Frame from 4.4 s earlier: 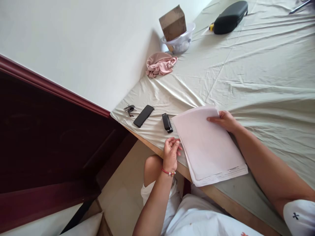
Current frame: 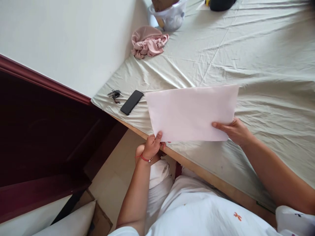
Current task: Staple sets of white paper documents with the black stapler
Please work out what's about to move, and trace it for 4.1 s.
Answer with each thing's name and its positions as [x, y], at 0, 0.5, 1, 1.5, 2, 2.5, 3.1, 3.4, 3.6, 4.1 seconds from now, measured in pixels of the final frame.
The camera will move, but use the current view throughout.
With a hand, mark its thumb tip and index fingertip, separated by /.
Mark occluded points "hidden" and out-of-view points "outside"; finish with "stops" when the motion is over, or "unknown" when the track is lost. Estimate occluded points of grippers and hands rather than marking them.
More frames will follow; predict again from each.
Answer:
stack of white paper documents: [192, 115] [198, 130] [202, 139] [200, 142] [199, 144] [200, 145] [201, 142] [196, 138] stops
left hand: [162, 132]/[163, 144] [170, 141]/[168, 154] [171, 142]/[165, 153] [164, 139]/[162, 120] [169, 137]/[170, 123] [165, 128]/[167, 122] [164, 125]/[163, 127] [160, 121]/[159, 121] [159, 120]/[157, 119] [156, 121]/[154, 117]
right hand: [213, 124]/[210, 121] [212, 116]/[211, 100] [200, 118]/[206, 119] [207, 123]/[206, 124] [206, 125]/[205, 126] [205, 124]/[205, 125] [201, 119]/[206, 122] [197, 115]/[200, 119] stops

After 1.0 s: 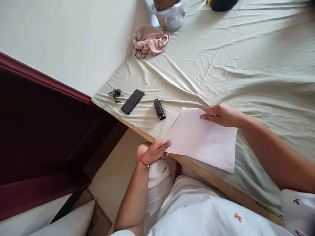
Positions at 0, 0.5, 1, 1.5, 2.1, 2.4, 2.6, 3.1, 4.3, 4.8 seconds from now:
stack of white paper documents: [203, 139] [201, 142] [201, 143] [201, 145] [202, 142] [197, 138] [195, 139] [195, 138] [195, 136] [203, 143]
left hand: [172, 141]/[166, 152] [165, 138]/[163, 120] [170, 136]/[172, 123] [166, 127]/[168, 122] [165, 125]/[164, 127] [161, 121]/[160, 121] [160, 119]/[158, 118] [157, 120]/[155, 116] [155, 125]/[162, 113] [159, 129]/[155, 118]
right hand: [201, 118]/[207, 119] [209, 123]/[207, 124] [207, 125]/[206, 126] [206, 124]/[207, 125] [202, 119]/[207, 122] [198, 115]/[201, 119] [198, 116]/[201, 119] [199, 116]/[200, 118] [199, 115]/[200, 119] [204, 118]/[205, 122]

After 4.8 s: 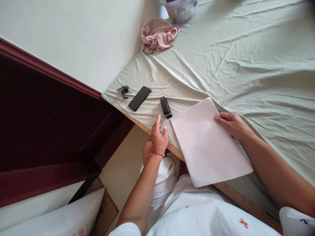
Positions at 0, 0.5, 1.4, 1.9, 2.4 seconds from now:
left hand: [164, 127]/[160, 115] [159, 200]/[167, 191] [161, 198]/[173, 191] stops
right hand: [212, 118]/[213, 122] [212, 125]/[224, 130] [213, 125]/[224, 130] [210, 128]/[216, 129] [212, 126]/[215, 127]

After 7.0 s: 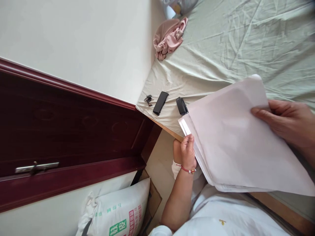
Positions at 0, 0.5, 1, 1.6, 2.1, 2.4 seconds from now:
stack of white paper documents: [239, 141] [235, 143] [238, 142] [236, 140] [231, 143] [230, 144]
left hand: [193, 135]/[194, 136] [196, 136]/[193, 141] [192, 135]/[189, 131] [195, 136]/[196, 134] [191, 135]/[195, 134] [191, 135]/[194, 133]
right hand: [250, 112]/[248, 114] [248, 115]/[257, 118] unknown

